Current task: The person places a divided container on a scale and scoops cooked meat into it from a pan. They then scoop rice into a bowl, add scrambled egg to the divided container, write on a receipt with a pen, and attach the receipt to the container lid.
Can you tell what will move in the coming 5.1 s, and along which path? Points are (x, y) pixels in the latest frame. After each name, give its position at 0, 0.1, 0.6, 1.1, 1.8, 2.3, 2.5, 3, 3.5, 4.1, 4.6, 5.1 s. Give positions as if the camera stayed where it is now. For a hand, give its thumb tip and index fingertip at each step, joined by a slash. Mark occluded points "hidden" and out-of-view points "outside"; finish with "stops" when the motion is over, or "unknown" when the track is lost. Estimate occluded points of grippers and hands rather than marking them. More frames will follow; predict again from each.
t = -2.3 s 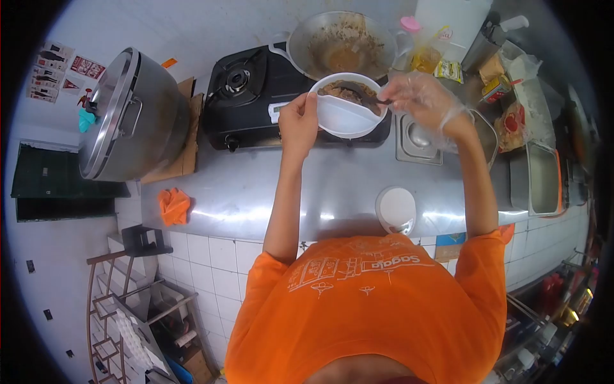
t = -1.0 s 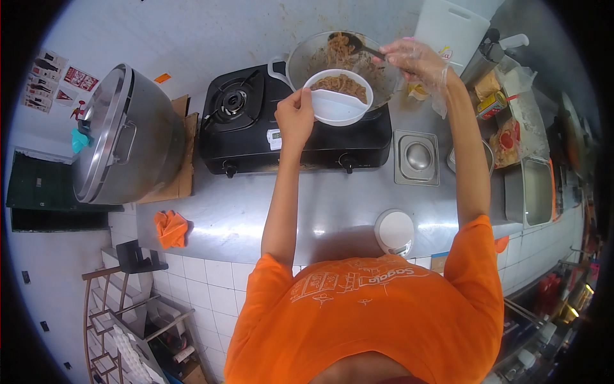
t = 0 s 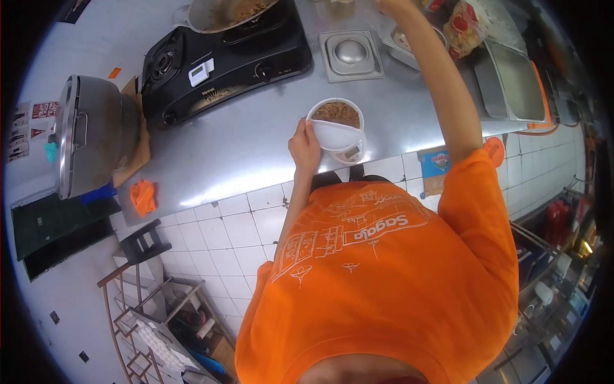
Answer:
white divided container: (335, 124) (337, 127) (340, 130) (340, 130) (289, 119) (229, 101) (219, 88) (206, 64) (201, 58) (373, 154) (437, 327) (465, 364)
dark serving spoon: hidden hidden hidden hidden outside (223, 3) outside (199, 42) (227, 3) hidden hidden hidden
left hand: (311, 125)/(312, 121) (314, 128)/(309, 121) (282, 150)/(273, 140) (309, 134)/(300, 127) (265, 114)/(270, 112) (207, 101)/(213, 98) (196, 91)/(203, 89) (183, 71)/(192, 70) (182, 66)/(180, 57) (357, 137)/(365, 121) (445, 329)/(449, 323) (470, 367)/(474, 362)
right hand: outside outside (383, 13)/outside (365, 7)/outside outside (240, 1)/outside outside (230, 37)/(213, 33) (246, 2)/outside (414, 265)/(421, 261) (391, 361)/(391, 357) (449, 376)/(445, 378)

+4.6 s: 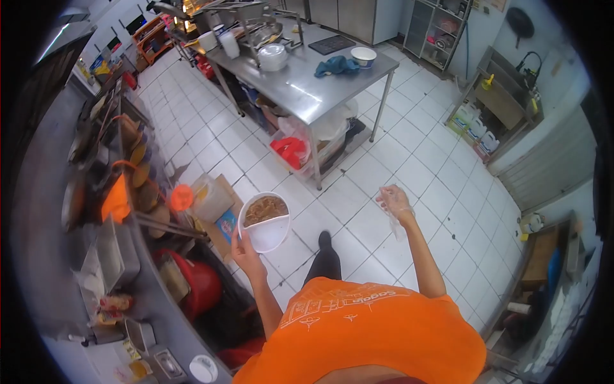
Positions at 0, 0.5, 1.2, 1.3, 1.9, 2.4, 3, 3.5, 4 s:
white divided container: (264, 223) (319, 72) (362, 26) (364, 25) (328, 3) outside outside (232, 11) (226, 16)
blue and white paper bowl: (363, 57) (368, 37) (433, 26) (428, 18) (385, 36) (326, 18) (274, 11) (260, 10) (224, 6)
left hand: (242, 232)/(240, 224) (308, 68)/(302, 68) (364, 23)/(357, 25) (365, 22)/(359, 24) (328, 1)/(323, 2) outside outside (233, 10)/(231, 13) (229, 15)/(227, 18)
right hand: (382, 189)/(380, 190) (371, 52)/(380, 52) (440, 36)/(440, 33) (434, 27)/(433, 25) (381, 43)/(380, 46) (343, 20)/(345, 22) (277, 12)/(277, 14) (262, 10)/(262, 12) (227, 4)/(225, 8)

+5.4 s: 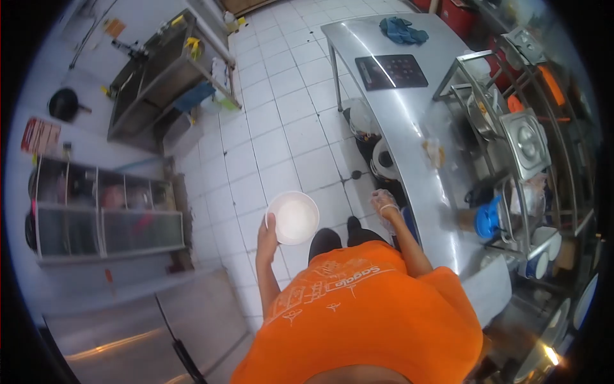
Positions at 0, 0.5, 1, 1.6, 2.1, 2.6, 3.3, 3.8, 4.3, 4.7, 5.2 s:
blue and white paper bowl: (293, 217) (311, 53) (350, 32) stops
white rice cooker lid: (363, 117) (363, 117) (363, 117) (363, 117) (369, 116) (371, 117) (385, 127) stops
small black bowl: (385, 158) (385, 158) (385, 158) (385, 158) (385, 158) (384, 155) (358, 144) (364, 115) stops
left hand: (269, 213)/(274, 213) (297, 49)/(298, 55) (322, 17)/(328, 11) (364, 104)/(369, 101) (363, 104)/(369, 101) (365, 106)/(371, 102) (392, 132)/(396, 133) (345, 96)/(346, 95) (346, 103)/(348, 105) stops
right hand: (371, 199)/(373, 195) (361, 130)/(364, 133) (364, 123)/(366, 122) (405, 171)/(408, 167) (399, 155)/(407, 153) (375, 153)/(385, 145) (353, 138)/(363, 138) (361, 106)/(371, 105) (362, 108)/(369, 111) (361, 107)/(366, 110) (360, 106)/(364, 108)

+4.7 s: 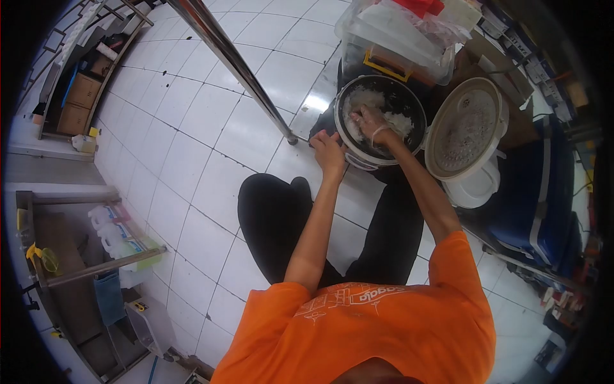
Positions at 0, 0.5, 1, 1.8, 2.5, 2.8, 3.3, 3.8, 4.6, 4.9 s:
blue and white paper bowl: hidden hidden hidden hidden hidden hidden (370, 11) (383, 162) (391, 163) (389, 171)
small black bowl: (363, 126) (362, 126) (370, 119) (373, 136) (372, 112) (374, 107) (396, 107) (459, 136) (435, 143) (391, 186)
left hand: (322, 132)/(322, 131) (322, 132)/(323, 129) (306, 123)/(298, 119) (322, 136)/(323, 138) (277, 116)/(239, 112) unknown
right hand: (351, 115)/(358, 112) (351, 114)/(356, 111) (369, 105)/(372, 101) (369, 151)/(370, 135) (382, 92)/(375, 100) (393, 89)/(388, 96) (426, 114)/(414, 98) (496, 153)/(484, 116) (424, 169)/(435, 125) (407, 191)/(381, 180)

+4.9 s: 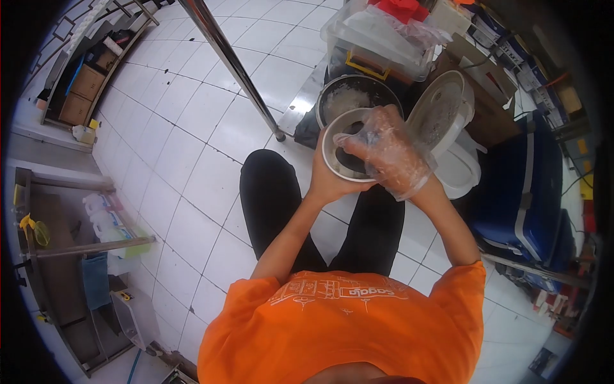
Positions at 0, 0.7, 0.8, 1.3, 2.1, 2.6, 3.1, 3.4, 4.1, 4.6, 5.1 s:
blue and white paper bowl: (355, 145) (363, 138) (360, 138) (347, 131) (350, 142) (344, 136) (341, 135) (338, 130) (260, 119) (292, 103) (476, 346)
white rice cooker lid: (440, 114) (440, 114) (440, 114) (440, 114) (440, 114) (440, 114) (440, 114) (440, 114) (355, 109) (357, 105) hidden
small black bowl: (353, 154) (351, 152) (352, 149) (361, 131) (350, 150) (347, 148) (342, 137) (475, 103) (368, 69) (364, 77) hidden
left hand: (374, 183)/(346, 122) (372, 180)/(334, 119) (373, 184)/(333, 117) (318, 134)/(330, 124) (315, 133)/(338, 129) (310, 131)/(331, 125) (305, 131)/(328, 123) (298, 130)/(319, 118) (228, 140)/(245, 111) (262, 106)/(283, 94) (501, 311)/(494, 322)
right hand: (368, 158)/(341, 143) (361, 163)/(338, 145) (359, 162)/(344, 138) (367, 141)/(353, 121) (367, 152)/(338, 140) (361, 151)/(337, 137) (359, 136)/(334, 119) (461, 117)/(473, 100) (370, 73)/(367, 54) (366, 89)/(370, 75) (420, 383)/(420, 379)

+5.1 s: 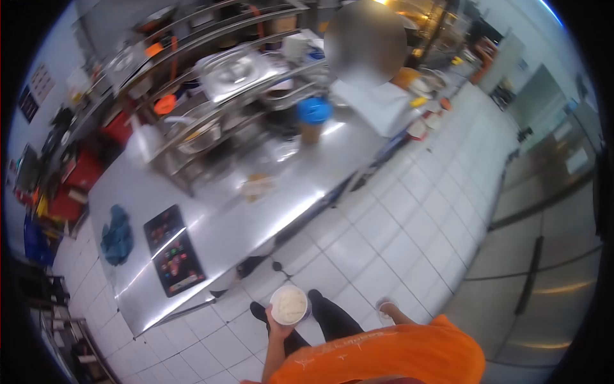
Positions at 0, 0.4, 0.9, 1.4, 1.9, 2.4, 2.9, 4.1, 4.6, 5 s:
white divided container: hidden hidden hidden (438, 81) (443, 79) (445, 75) (442, 76) (438, 80) (461, 81) (488, 94)
blue and white paper bowl: (289, 305) (396, 214) (422, 107) (458, 95) (454, 81) (448, 73) (447, 74) (440, 82) (462, 82) (488, 96)
white paper receipt: hidden hidden hidden (454, 11) (454, 11) (454, 11) (454, 11) (454, 11) (462, 14) (475, 52)
left hand: (269, 303)/(287, 295) (378, 199)/(385, 206) (410, 95)/(412, 107) (451, 86)/(450, 94) (450, 78)/(451, 86) (444, 70)/(442, 74) (442, 73)/(439, 73) (447, 66)/(442, 64) (463, 15)/(463, 9) (479, 55)/(475, 46)
right hand: (371, 295)/(372, 293) (437, 250)/(431, 253) (456, 120)/(452, 122) (446, 85)/(448, 86) (450, 80)/(450, 80) (452, 73)/(451, 74) (447, 72)/(447, 73) (445, 79)/(441, 77) (467, 84)/(465, 80) (493, 98)/(492, 96)

